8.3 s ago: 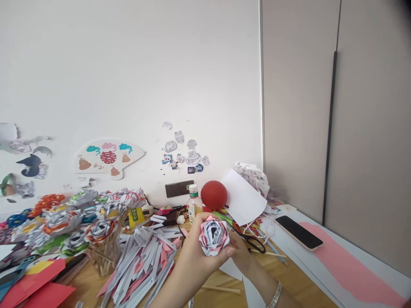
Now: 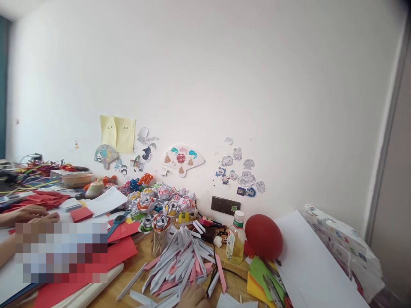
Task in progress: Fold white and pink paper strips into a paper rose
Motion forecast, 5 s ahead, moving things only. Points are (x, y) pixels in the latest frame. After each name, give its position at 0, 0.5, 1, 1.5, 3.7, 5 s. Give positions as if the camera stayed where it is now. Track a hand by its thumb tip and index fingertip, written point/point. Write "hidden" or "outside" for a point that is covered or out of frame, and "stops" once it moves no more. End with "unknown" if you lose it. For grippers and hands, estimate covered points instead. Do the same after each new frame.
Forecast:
small white paper sheets: (232, 302) (232, 302) outside outside (238, 305) (235, 305)

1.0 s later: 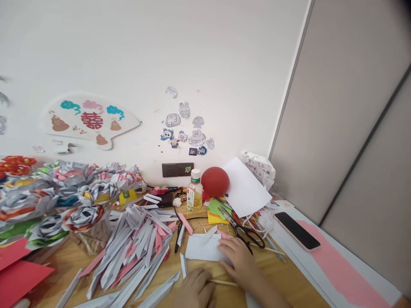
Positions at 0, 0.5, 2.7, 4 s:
left hand: (211, 293)/(217, 287) (204, 285)/(203, 264) unknown
right hand: (224, 261)/(216, 251) (241, 236)/(235, 229) (209, 255)/(207, 257) (209, 261)/(204, 261)

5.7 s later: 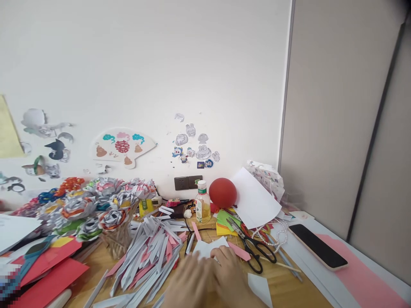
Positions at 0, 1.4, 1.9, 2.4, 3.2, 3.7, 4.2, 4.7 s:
folded pink paper strip: (196, 231) (196, 231) (196, 231) (196, 231) (196, 231) (196, 231) (191, 230) (177, 226)
folded white paper strip: hidden (184, 270) (184, 254) (181, 253) (180, 255) (172, 261) (172, 261) hidden
small white paper sheets: (209, 248) (195, 251) stops
right hand: (212, 265)/(209, 268) (222, 255)/(219, 264) (216, 262)/(213, 263) (216, 262)/(213, 263) (216, 265)/(213, 265) (209, 245)/(205, 243) (198, 236)/(192, 236) (175, 242)/(173, 238)

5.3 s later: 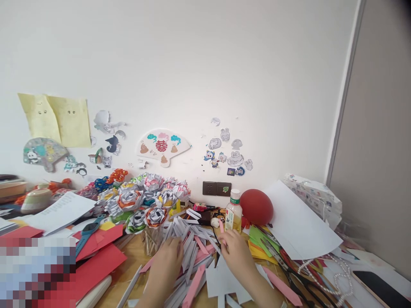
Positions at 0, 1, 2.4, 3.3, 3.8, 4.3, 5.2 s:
folded pink paper strip: (222, 230) (211, 243) (214, 243) (190, 242) (189, 244) (196, 249) (200, 246)
folded pink paper strip: hidden (198, 240) (211, 249) hidden hidden hidden hidden
folded white paper strip: hidden hidden hidden hidden (225, 292) (214, 250) (206, 250)
left hand: (182, 246)/(186, 249) (185, 251)/(192, 241) unknown
right hand: (228, 243)/(218, 243) (210, 245)/(214, 232) (213, 236)/(215, 236) (222, 280)/(216, 279) (222, 304)/(219, 289) (222, 248)/(217, 253) (208, 248)/(198, 243)

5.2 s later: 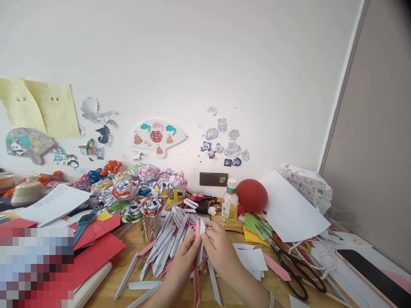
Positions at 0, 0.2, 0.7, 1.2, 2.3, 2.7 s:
folded pink paper strip: (197, 232) (203, 234) (205, 237) (202, 240) (173, 230) (173, 230)
folded white paper strip: (202, 235) (206, 251) (204, 255) (203, 258) hidden hidden
left hand: (204, 236)/(207, 240) (210, 238)/(212, 252) (208, 242)/(213, 252) (207, 239)/(209, 254) (179, 224)/(178, 233) (181, 225)/(179, 235)
right hand: (205, 234)/(195, 230) (206, 230)/(201, 214) (205, 235)/(201, 220) (203, 286)/(200, 218) (204, 232)/(200, 221) (204, 227)/(199, 228)

